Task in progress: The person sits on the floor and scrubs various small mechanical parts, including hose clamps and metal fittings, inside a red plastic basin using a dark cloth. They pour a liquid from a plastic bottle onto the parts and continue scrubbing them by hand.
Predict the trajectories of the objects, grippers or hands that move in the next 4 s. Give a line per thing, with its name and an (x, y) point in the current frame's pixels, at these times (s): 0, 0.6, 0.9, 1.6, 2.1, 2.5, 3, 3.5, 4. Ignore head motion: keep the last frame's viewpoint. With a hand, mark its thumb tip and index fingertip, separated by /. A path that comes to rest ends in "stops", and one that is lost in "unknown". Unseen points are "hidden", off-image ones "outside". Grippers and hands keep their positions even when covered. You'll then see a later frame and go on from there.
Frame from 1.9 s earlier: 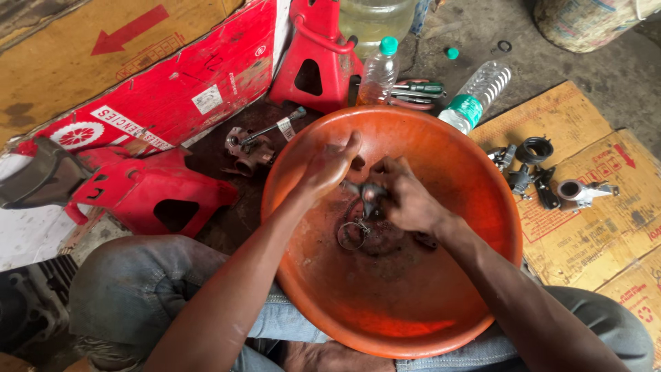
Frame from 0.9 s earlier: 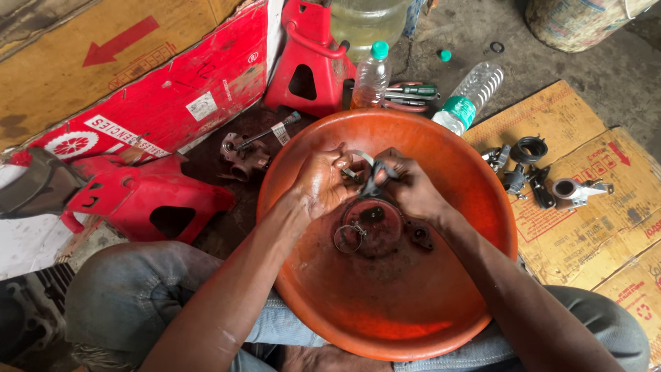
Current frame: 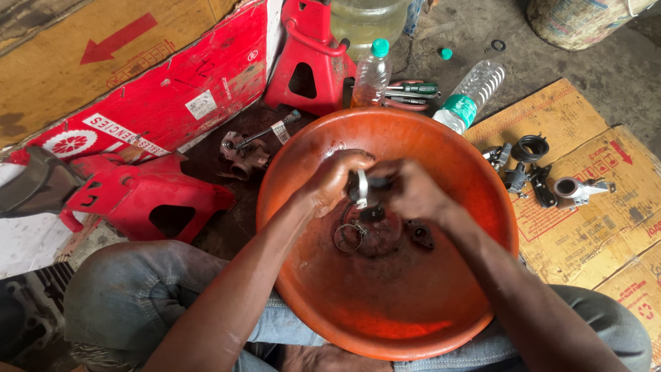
dark cloth: (374, 184) (396, 168) (364, 182) (377, 179) (367, 187) (370, 182) (384, 171) (362, 186) (359, 201)
metal hose clamp: (360, 189) (355, 173) (353, 173) (351, 175) (343, 170) (338, 166) (331, 161) (341, 178) (342, 192)
left hand: (369, 162)/(373, 169) (366, 145)/(358, 158) (365, 144)/(352, 159) (360, 150)/(363, 145) (379, 158)/(377, 153) (372, 155)/(372, 154) (316, 136)/(330, 148) (329, 159)/(340, 162) (334, 164)/(345, 166)
right hand: (376, 191)/(364, 185) (397, 164)/(393, 160) (373, 188)/(364, 170) (385, 181)/(374, 167) (367, 193)/(360, 176) (380, 189)/(365, 171) (391, 166)/(388, 146) (382, 190)/(359, 172) (366, 204)/(351, 189)

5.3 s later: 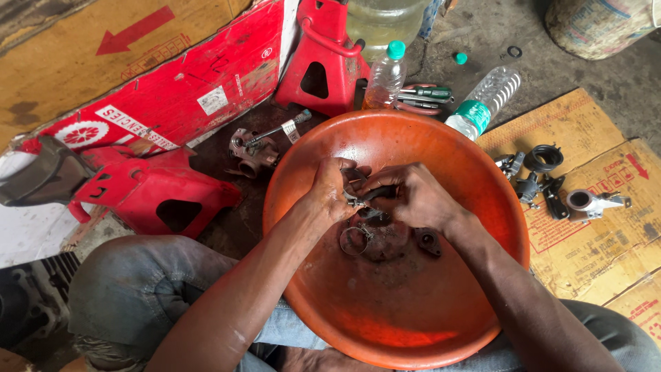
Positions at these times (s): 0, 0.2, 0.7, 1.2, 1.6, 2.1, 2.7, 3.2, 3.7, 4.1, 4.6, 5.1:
dark cloth: (376, 199) (369, 197) (365, 198) (378, 188) (373, 200) (378, 194) (392, 172) (401, 172) (396, 181) (388, 179) (389, 186) (387, 191)
metal hose clamp: (352, 194) (346, 192) (349, 188) (352, 184) (354, 182) (377, 169) (364, 167) (373, 165) (376, 165) (375, 167) (374, 170) (372, 172)
left hand: (349, 163)/(364, 170) (345, 160)/(358, 165) (343, 161)/(356, 167) (347, 162)/(355, 165) (355, 162)/(367, 165) (373, 147)/(388, 170) (360, 157)/(367, 160) (370, 156)/(377, 162) (368, 155)/(382, 162) (370, 146)/(369, 190) (376, 156)/(362, 188) (354, 136)/(379, 173)
right hand: (376, 208)/(357, 192) (366, 210)/(354, 194) (358, 211)/(348, 189) (373, 191)/(366, 180) (374, 196)/(362, 181) (392, 171)/(386, 159) (382, 175)/(378, 159) (385, 170)/(384, 164) (391, 171)/(391, 158) (385, 182)/(378, 164) (389, 160)/(388, 153) (391, 169)/(385, 164)

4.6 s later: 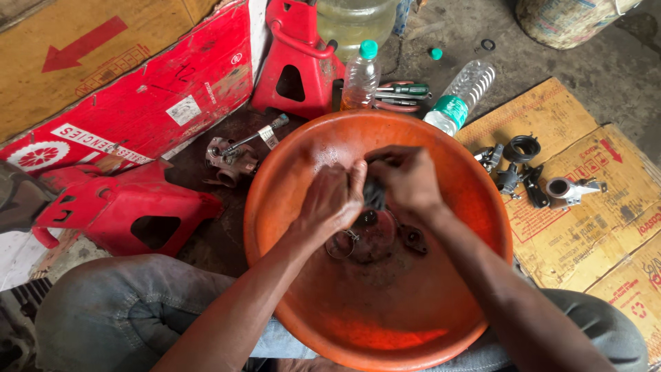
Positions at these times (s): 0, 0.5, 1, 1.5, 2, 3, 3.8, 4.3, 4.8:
dark cloth: (374, 191) (372, 196) (390, 182) (376, 179) (384, 179) (422, 186) (374, 214) (367, 198) (365, 199)
metal hose clamp: (358, 175) (357, 178) (349, 190) (348, 189) (340, 183) (362, 179) stops
metal hose clamp: (340, 244) (340, 244) (340, 244) (340, 244) (340, 244) hidden (360, 216) (359, 210) (358, 203)
left hand: (359, 162)/(348, 194) (337, 143)/(364, 178) (349, 149)/(367, 177) (353, 156)/(360, 169) (332, 149)/(345, 167) (364, 243)/(363, 209) (353, 236)/(353, 211) (350, 161)/(361, 174) (349, 162)/(366, 173)
right hand: (373, 165)/(371, 159) (375, 175)/(369, 170) (391, 165)/(385, 162) (373, 183)/(363, 168) (383, 155)/(378, 155) (414, 165)/(417, 159) (380, 208)/(371, 199) (363, 197)/(359, 186) (358, 185)/(355, 179)

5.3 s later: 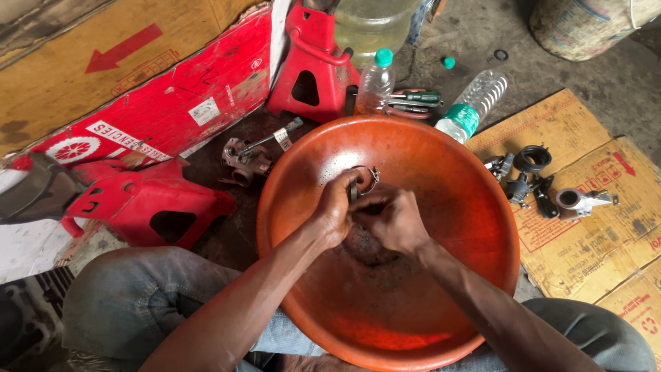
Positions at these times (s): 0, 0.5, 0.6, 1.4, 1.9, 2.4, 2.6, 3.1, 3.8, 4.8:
dark cloth: (368, 208) (375, 202) (375, 203) (373, 194) (348, 198) (351, 199) (358, 192) (358, 197) (374, 183) (369, 187)
metal hose clamp: (352, 192) (355, 181) (364, 201) (370, 199) (349, 188) hidden hidden hidden (354, 187) (355, 184)
left hand: (360, 173)/(364, 183) (357, 157)/(367, 175) (358, 168)/(373, 178) (363, 173)/(372, 174) (352, 173)/(353, 178) (353, 176)/(360, 178) (353, 176)/(360, 186) (362, 173)/(371, 177) (343, 161)/(358, 179) (359, 161)/(367, 161)
right hand: (357, 214)/(351, 203) (359, 190)/(362, 185) (364, 188)/(367, 182) (370, 189)/(382, 181) (370, 218)/(358, 221) (367, 219)/(360, 216) (366, 203)/(370, 202) (371, 209)/(369, 207) (384, 189)/(380, 172) (364, 192)/(360, 180)

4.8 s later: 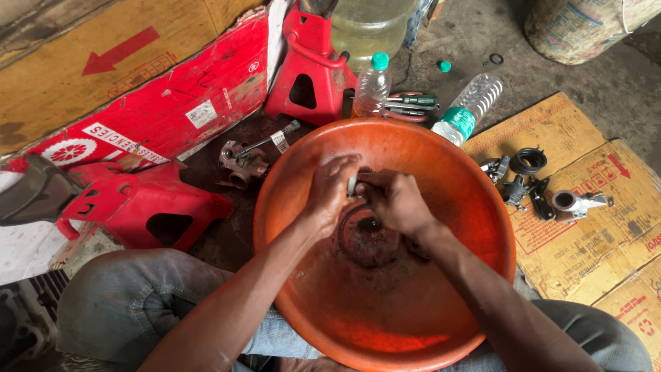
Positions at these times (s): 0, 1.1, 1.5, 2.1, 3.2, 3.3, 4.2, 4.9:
dark cloth: (367, 188) (375, 194) (391, 196) (371, 215) (380, 188) (381, 185) (345, 207) (362, 197)
metal hose clamp: (352, 185) (363, 202) (352, 189) (355, 204) (341, 185) (340, 185) hidden hidden
left hand: (357, 163)/(365, 162) (376, 179)/(380, 183) (359, 170)/(364, 159) (373, 185)/(373, 190) (318, 150)/(359, 170) (321, 153)/(356, 170) (347, 175)/(353, 183) (364, 176)/(358, 169)
right hand: (362, 193)/(357, 181) (370, 208)/(371, 198) (375, 198)/(371, 186) (364, 211)/(360, 202) (394, 166)/(389, 167) (394, 163)/(388, 163) (353, 201)/(353, 184) (374, 178)/(371, 178)

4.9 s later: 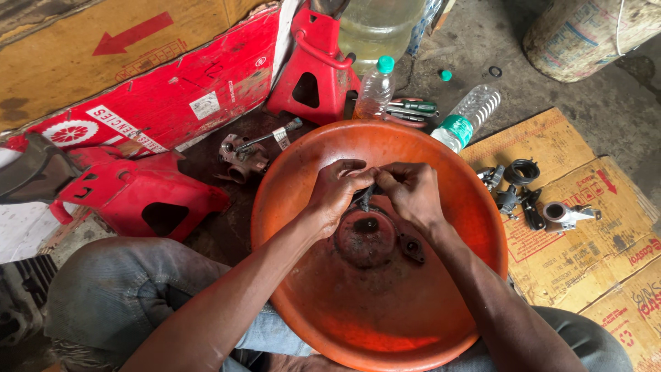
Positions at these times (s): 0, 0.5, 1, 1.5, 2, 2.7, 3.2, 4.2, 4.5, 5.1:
dark cloth: (368, 193) (376, 174) (410, 165) (386, 195) (391, 178) (369, 201) (396, 179) (382, 195) (382, 184) (393, 189)
metal hose clamp: hidden (361, 192) (363, 185) (368, 181) (364, 177) (354, 182) (360, 187) (345, 162) (345, 162) (361, 174)
left hand: (371, 172)/(365, 165) (382, 193)/(369, 196) (366, 180)/(362, 187) (376, 198)/(366, 199) (370, 186)/(357, 190) (342, 169)/(346, 170) (355, 173)/(364, 176) (368, 180)/(361, 163) (368, 181)/(361, 162) (356, 159)/(370, 158)
right hand: (382, 174)/(378, 174) (393, 161)/(395, 157) (420, 154)/(408, 154) (387, 173)/(388, 173) (416, 154)/(407, 161) (383, 174)/(379, 169) (401, 155)/(399, 150) (379, 185)/(376, 177) (400, 160)/(394, 161) (386, 174)/(386, 163)

